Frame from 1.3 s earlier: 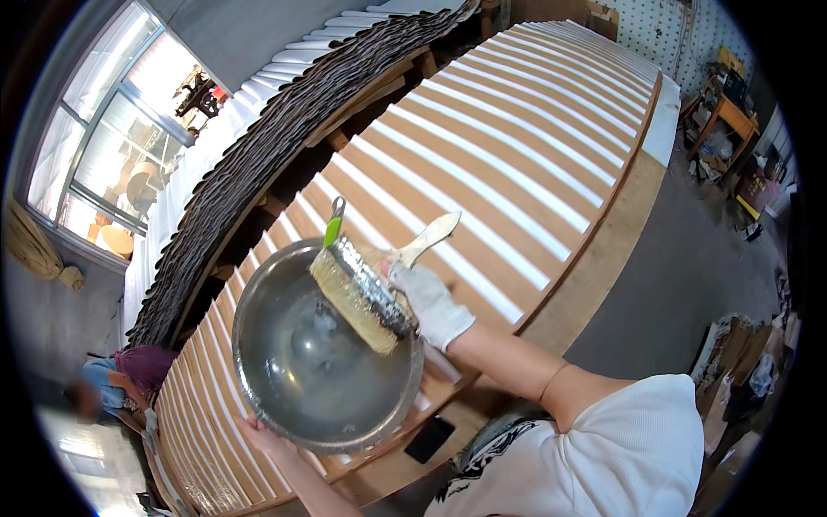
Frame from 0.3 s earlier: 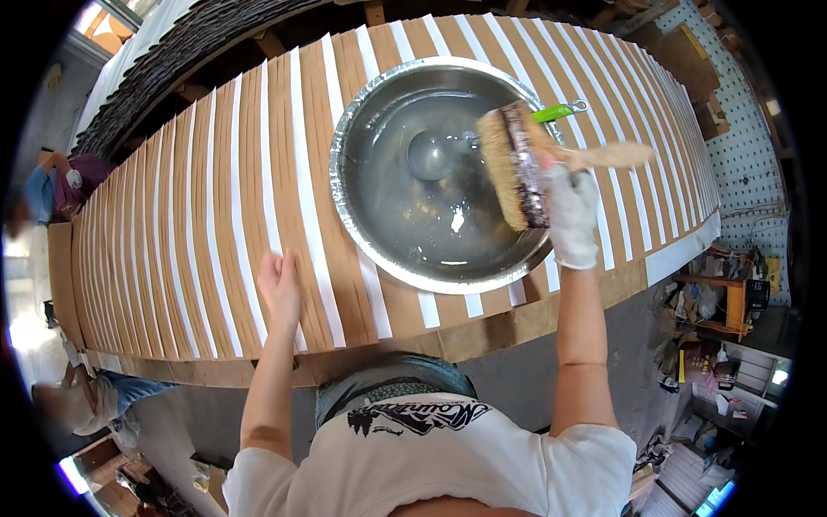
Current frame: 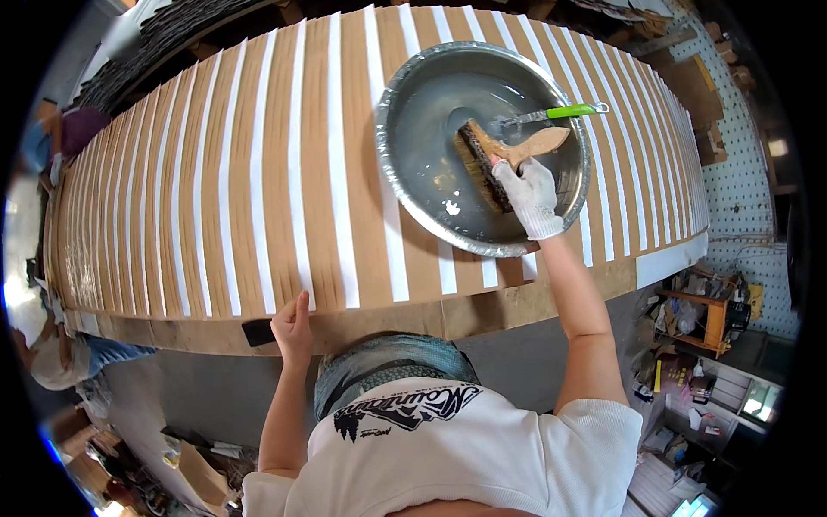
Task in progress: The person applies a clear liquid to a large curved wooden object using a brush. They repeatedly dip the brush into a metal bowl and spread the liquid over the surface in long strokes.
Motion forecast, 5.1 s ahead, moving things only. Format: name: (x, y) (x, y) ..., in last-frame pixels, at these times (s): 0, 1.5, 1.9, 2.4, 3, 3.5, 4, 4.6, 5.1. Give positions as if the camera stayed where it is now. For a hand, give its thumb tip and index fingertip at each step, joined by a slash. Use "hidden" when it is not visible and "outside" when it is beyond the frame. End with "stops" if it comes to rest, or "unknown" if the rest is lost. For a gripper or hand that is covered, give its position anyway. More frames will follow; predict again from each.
wide wooden-handled brush: (495, 158) (121, 220) (91, 252) (86, 249) (100, 142) (88, 233) (88, 263) (99, 303) (105, 301)
left hand: (300, 294)/(296, 323) (172, 426)/(175, 425) (130, 385)/(125, 377) (108, 325)/(101, 310) (116, 340)/(114, 325) (115, 334)/(110, 317) (101, 321)/(95, 309) (100, 316)/(98, 308) (109, 312)/(100, 309)
right hand: (496, 162)/(508, 166) (114, 208)/(119, 212) (89, 257)/(97, 250) (87, 253)/(88, 245) (104, 146)/(103, 137) (89, 232)/(88, 224) (92, 270)/(88, 264) (99, 298)/(96, 292) (105, 294)/(103, 284)

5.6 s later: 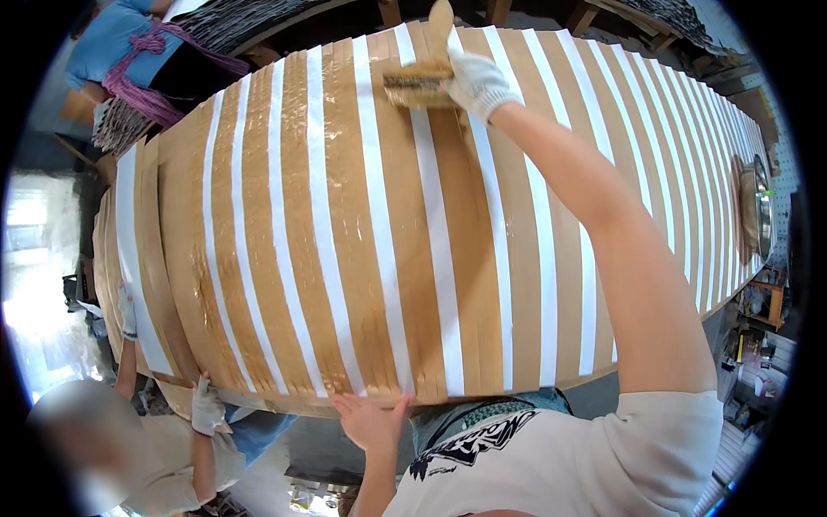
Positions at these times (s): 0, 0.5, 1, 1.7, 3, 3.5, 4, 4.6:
wide wooden-handled brush: (426, 75) (434, 108) (488, 360) (447, 352) (452, 49) outside (339, 8) (307, 34)
left hand: (411, 398)/(343, 396) (409, 395)/(343, 392) (406, 380)/(338, 379) (405, 377)/(349, 375) (409, 398)/(344, 396) (410, 399)/(352, 393) (417, 398)/(356, 398) (378, 396)/(368, 395)
right hand: (446, 83)/(453, 64) (448, 110)/(450, 101) (511, 350)/(510, 339) (473, 360)/(473, 350) (466, 65)/(479, 46) (425, 4)/outside (352, 24)/(356, 8) (330, 37)/(339, 21)

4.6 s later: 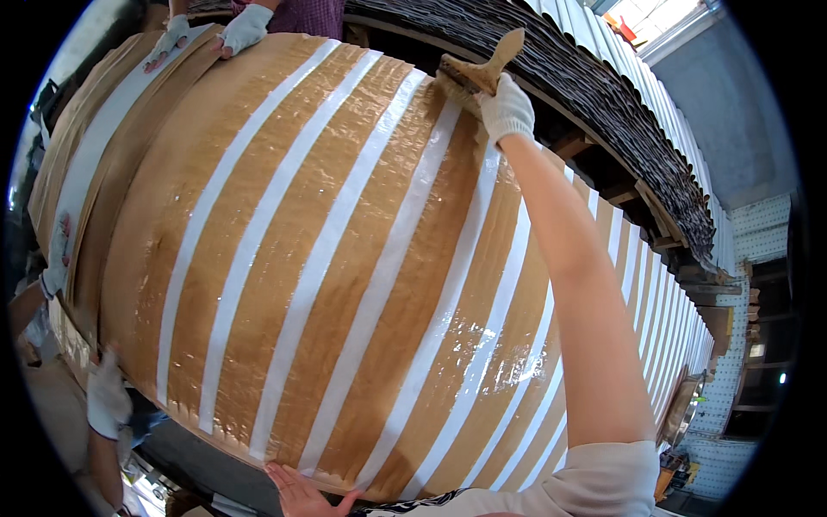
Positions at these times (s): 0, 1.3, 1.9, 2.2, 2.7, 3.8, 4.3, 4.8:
wide wooden-handled brush: (476, 78) (424, 104) (628, 324) (600, 255) (428, 202) (362, 269) (602, 408) (275, 332)
left hand: (317, 472)/(293, 458) (358, 482)/(285, 454) (345, 473)/(272, 442) (353, 475)/(281, 445) (348, 477)/(278, 445) (348, 470)/(278, 441) (346, 464)/(279, 434) (298, 467)/(285, 438)
right hand: (493, 100)/(508, 94) (425, 109)/(440, 108) (627, 320)/(637, 319) (598, 260)/(610, 250) (409, 222)/(442, 197) (343, 314)/(371, 281) (601, 401)/(612, 396) (267, 370)/(303, 336)

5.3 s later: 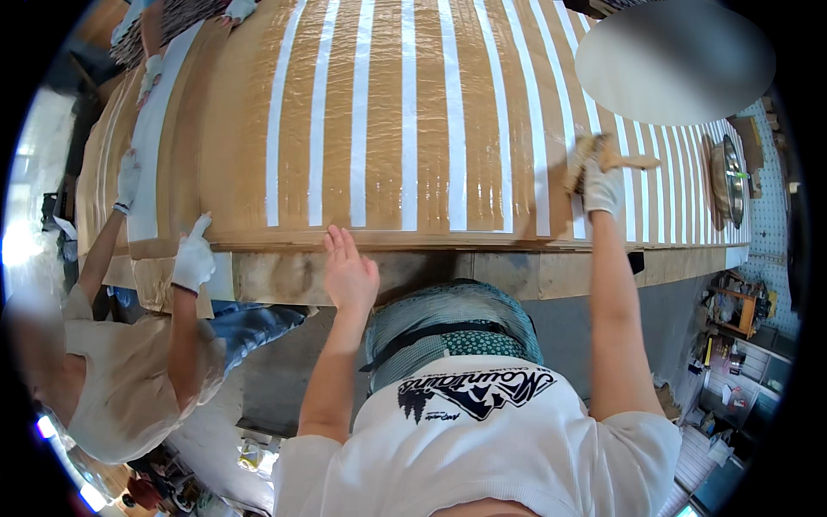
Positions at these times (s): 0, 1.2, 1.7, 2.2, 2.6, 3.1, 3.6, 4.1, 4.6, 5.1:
wide wooden-handled brush: (597, 159) (612, 179) (419, 86) (468, 112) (498, 198) (537, 191) (516, 201) (414, 140) (469, 10) outside
left hand: (363, 258)/(344, 230) (337, 256)/(327, 227) (355, 251)/(349, 224) (357, 250)/(347, 222) (358, 239)/(337, 220) (356, 226)/(326, 222) (364, 227)/(344, 228) (393, 237)/(349, 233) (389, 263)/(345, 252) (384, 265)/(341, 252)
right hand: (587, 154)/(598, 155) (599, 180)/(611, 183) (436, 90)/(431, 82) (480, 127)/(472, 120) (511, 215)/(502, 201) (547, 206)/(536, 190) (548, 211)/(539, 194) (429, 145)/(440, 147) (472, 7)/(481, 7) outside

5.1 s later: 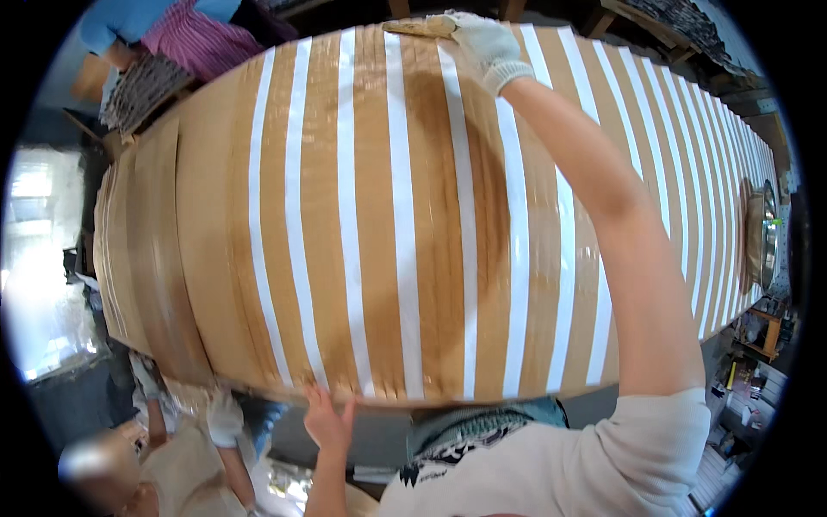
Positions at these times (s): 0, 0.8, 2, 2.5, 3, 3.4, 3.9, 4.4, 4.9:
wide wooden-handled brush: (421, 27) (469, 335) (672, 312) (775, 257) (766, 238) (768, 235) (710, 245) (527, 234) (494, 39)
left hand: (357, 399)/(319, 386) (359, 375)/(315, 364) (510, 379)/(508, 359) (568, 375)/(577, 344) (555, 376)/(559, 350) (581, 365)/(587, 341) (533, 404)/(542, 389) (470, 408)/(485, 386) (472, 423)/(486, 403)
right hand: (445, 35)/(443, 24) (494, 352)/(480, 339) (677, 323)/(680, 303) (777, 260)/(772, 256) (765, 243)/(761, 237) (774, 240)/(768, 232) (723, 254)/(715, 236) (544, 243)/(554, 221) (510, 53)/(522, 41)

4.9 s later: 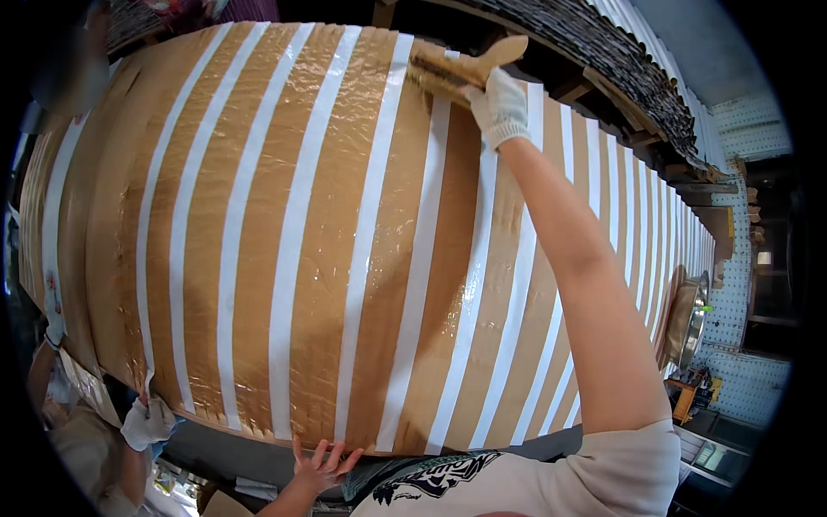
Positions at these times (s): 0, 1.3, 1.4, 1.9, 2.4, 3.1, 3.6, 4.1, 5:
wide wooden-handled brush: (455, 71) (381, 442) (399, 427) (429, 414) (447, 387) (501, 73) (478, 346) (488, 380) (494, 383)
left hand: (345, 465)/(359, 449) (294, 423)/(281, 406) (294, 422)/(281, 405) (328, 420)/(292, 417) (356, 432)/(295, 424) (341, 450)/(273, 432) (341, 431)/(273, 418) (349, 420)/(287, 414) (348, 423)/(298, 417)
right hand: (466, 90)/(484, 81) (404, 436)/(396, 424) (413, 431)/(412, 417) (451, 423)/(449, 408) (469, 398)/(478, 375) (515, 87)/(527, 78) (503, 337)/(502, 327) (496, 398)/(507, 384) (507, 395)/(522, 382)

